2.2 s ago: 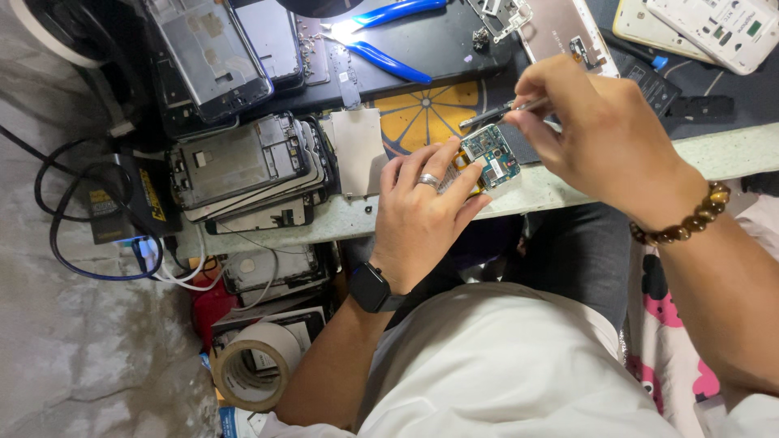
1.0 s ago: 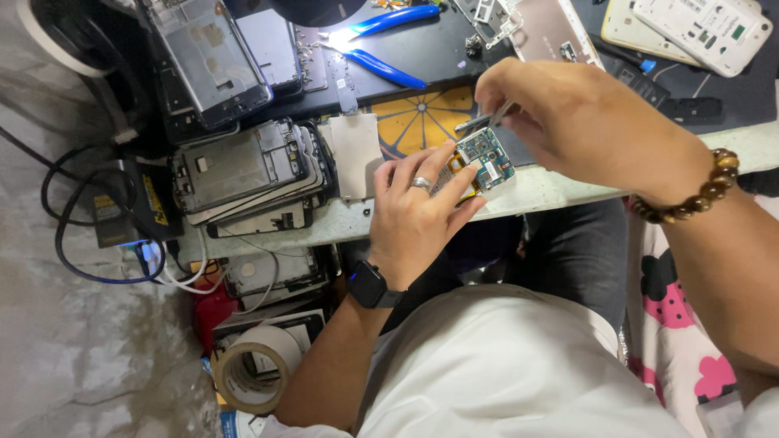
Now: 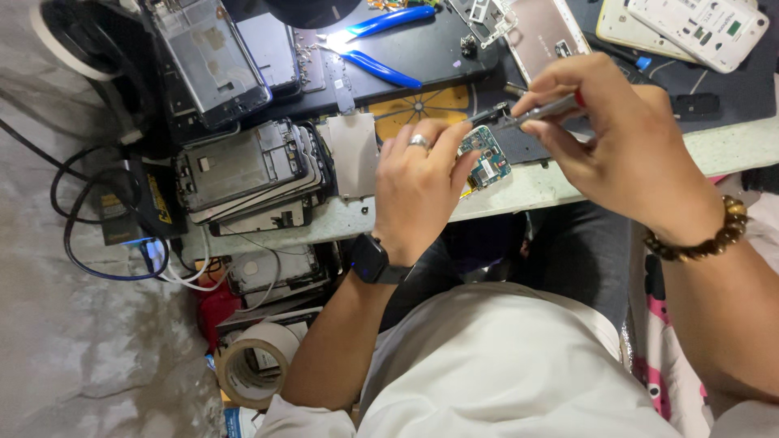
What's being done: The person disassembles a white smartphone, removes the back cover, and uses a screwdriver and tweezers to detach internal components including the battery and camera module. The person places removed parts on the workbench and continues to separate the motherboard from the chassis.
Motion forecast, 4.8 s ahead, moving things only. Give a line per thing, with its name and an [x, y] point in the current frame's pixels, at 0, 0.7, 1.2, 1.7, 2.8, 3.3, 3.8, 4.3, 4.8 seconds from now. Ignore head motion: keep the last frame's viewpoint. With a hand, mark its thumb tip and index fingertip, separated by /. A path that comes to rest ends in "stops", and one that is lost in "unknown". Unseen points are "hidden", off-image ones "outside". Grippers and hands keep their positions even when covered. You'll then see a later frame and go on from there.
silver screwdriver with red cap: [543, 111] [561, 139] [564, 163] [559, 168] [564, 177] [555, 177] [524, 159] [527, 154] [518, 154]
left hand: [476, 155]/[469, 129] [484, 163]/[487, 162] [492, 146]/[490, 155] [494, 134]/[490, 133] [466, 62]/[459, 63] [490, 187]/[488, 185] [483, 190]/[489, 176] [480, 190]/[487, 174] [457, 200]/[453, 176]
right hand: [533, 124]/[546, 82] [542, 146]/[574, 109] [547, 170]/[578, 136] [544, 173]/[575, 146] [545, 180]/[581, 157] [538, 181]/[572, 159] [518, 170]/[534, 150] [530, 178]/[521, 142] [518, 166]/[519, 143]

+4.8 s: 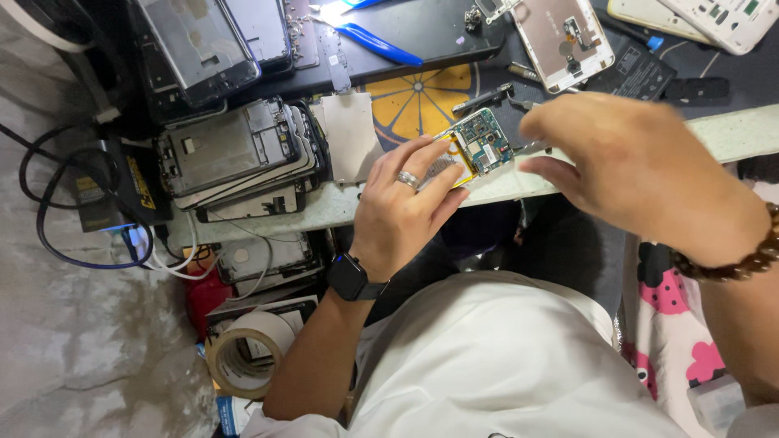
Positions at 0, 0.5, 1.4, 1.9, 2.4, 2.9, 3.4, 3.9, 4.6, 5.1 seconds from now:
silver screwdriver with red cap: [531, 146] [538, 144] [568, 146] [621, 146] [622, 149] [606, 164] [590, 179] [574, 194] [518, 169] [505, 190]
left hand: [462, 192]/[458, 167] [460, 190]/[452, 134] [469, 192]/[467, 145] [514, 163]/[508, 164] [521, 160]/[509, 162] [478, 55]/[464, 57] [484, 6]/outside [456, 163]/[445, 145] [471, 196]/[438, 136] [470, 185]/[436, 140]
right hand: [530, 158]/[532, 133] [534, 158]/[532, 125] [551, 159]/[561, 131] [604, 148]/[650, 126] [610, 151]/[657, 136] [774, 189]/outside [699, 222]/[711, 211] [539, 194]/[537, 178] [479, 168]/[479, 154] [472, 179]/[472, 157]

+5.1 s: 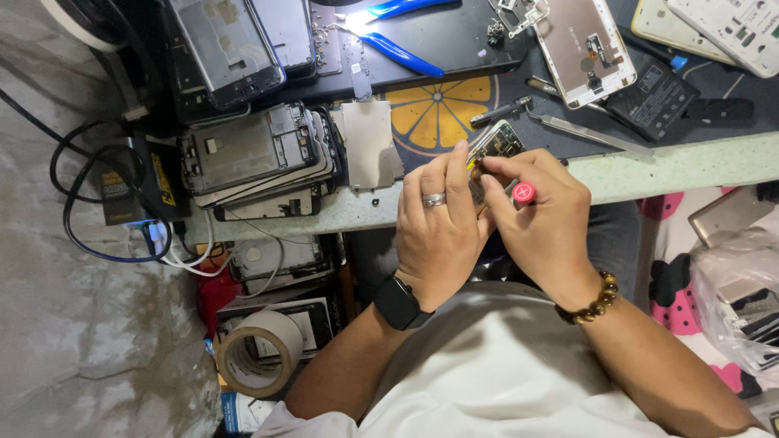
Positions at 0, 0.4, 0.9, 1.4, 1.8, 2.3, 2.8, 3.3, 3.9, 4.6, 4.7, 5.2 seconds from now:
silver screwdriver with red cap: [522, 195] [522, 199] [521, 187] [499, 192] [533, 157] [522, 159] [492, 142] [481, 140] [519, 153] [522, 176] [529, 169] [545, 192]
green phone motherboard: [497, 147] [500, 149] [498, 145] [495, 144] [490, 149] [491, 151] [501, 169] [497, 171] [490, 153] [496, 147] [491, 150] [500, 152]
left hand: [488, 188]/[457, 142] [485, 186]/[459, 143] [490, 185]/[465, 141] [489, 187]/[465, 138] [493, 204]/[455, 139] [492, 207]/[476, 168] [492, 208]/[467, 168] [493, 210]/[466, 165] [495, 210]/[473, 161] [486, 212]/[471, 175] [492, 210]/[470, 173] [491, 206]/[483, 160]
right hand: [489, 182]/[490, 161] [487, 183]/[490, 162] [488, 172]/[493, 162] [489, 168]/[494, 157] [500, 160]/[501, 144] [503, 154]/[495, 145] [491, 161]/[486, 148] [488, 162]/[489, 146] [510, 168]/[500, 159] [487, 192]/[484, 168] [492, 188]/[493, 163] [518, 199]/[515, 183]

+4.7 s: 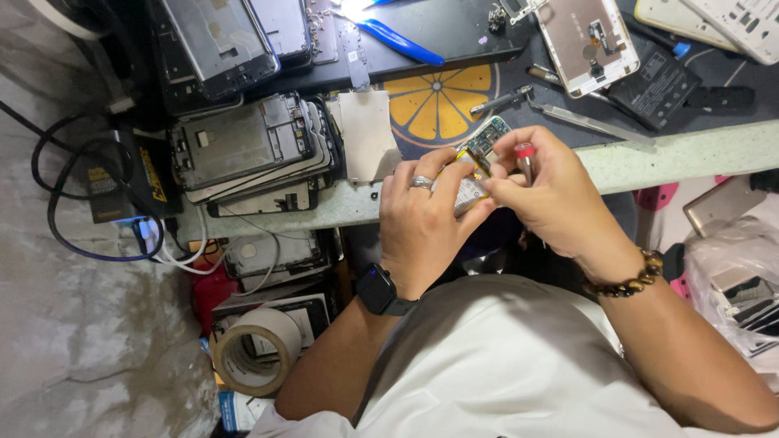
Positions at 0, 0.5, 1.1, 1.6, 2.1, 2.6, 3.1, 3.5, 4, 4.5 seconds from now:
silver screwdriver with red cap: [527, 162] [542, 185] [508, 181] [523, 163] [516, 159] [521, 167] [580, 173] [534, 193] [535, 197] [516, 116]
green phone motherboard: [491, 142] [499, 145] [493, 142] [493, 139] [487, 140] [494, 139] [505, 145] [508, 146] [509, 144] [509, 160]
left hand: [489, 204]/[468, 166] [489, 200]/[480, 153] [486, 197]/[470, 166] [491, 192]/[470, 168] [489, 201]/[467, 175] [490, 197]/[472, 156] [495, 198]/[481, 156] [498, 201]/[484, 156] [496, 200]/[483, 157] [487, 210]/[489, 165]
right hand: [489, 181]/[490, 156] [516, 192]/[512, 176] [488, 184]/[482, 155] [485, 181]/[486, 159] [486, 175]/[491, 160] [490, 182]/[487, 162] [557, 177]/[548, 162] [526, 189]/[519, 171] [527, 196]/[523, 177] [522, 129]/[512, 108]

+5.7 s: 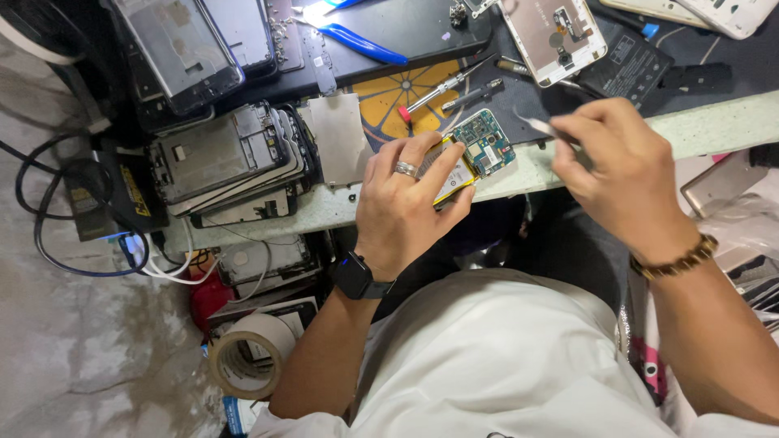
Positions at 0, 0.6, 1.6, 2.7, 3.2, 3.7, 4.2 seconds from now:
metal tweezers: [560, 134] [527, 201] [528, 197] [532, 194] [527, 203] [545, 203] [523, 200]
left hand: [465, 191]/[460, 146] [466, 191]/[459, 148] [466, 192]/[459, 149] [467, 192]/[462, 150] [465, 194]/[458, 150] [461, 195]/[488, 164] [467, 199]/[471, 174]
right hand: [560, 145]/[563, 126] [539, 211]/[525, 191] [533, 208]/[526, 189] [542, 200]/[536, 186] [525, 212]/[526, 199] [541, 204]/[545, 187] [534, 215]/[537, 205]

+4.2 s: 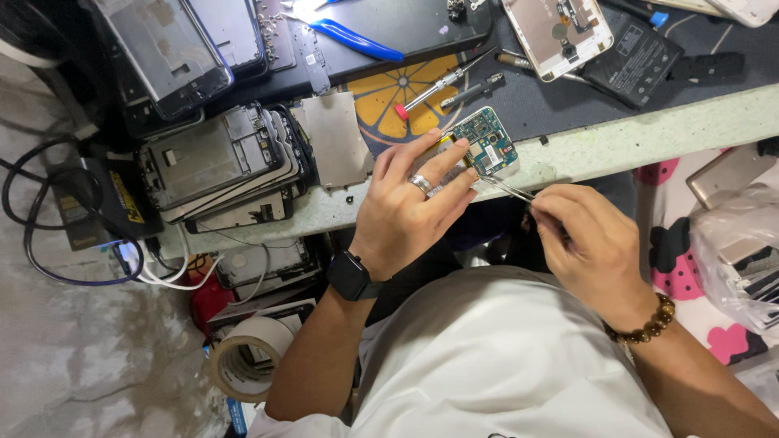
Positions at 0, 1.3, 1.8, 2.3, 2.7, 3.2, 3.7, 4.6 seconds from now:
metal tweezers: [526, 197] [506, 210] [507, 208] [528, 194] [538, 166] [558, 122] [587, 128] [587, 128]
green phone motherboard: [484, 140] [484, 140] [484, 140] [486, 139] [485, 119] [444, 88] [450, 90] [410, 75]
left hand: [468, 197]/[472, 171] [468, 198]/[471, 172] [469, 197]/[473, 170] [468, 198]/[474, 169] [481, 168]/[456, 134] [440, 101]/[436, 103] [431, 102]/[442, 108] [388, 92]/[412, 87]
right hand: [537, 212]/[540, 201] [517, 243]/[502, 216] [518, 242]/[507, 222] [537, 218]/[532, 206] [541, 181]/[549, 170] [571, 132]/[570, 129] [475, 197]/[487, 148] [447, 143]/[459, 111]

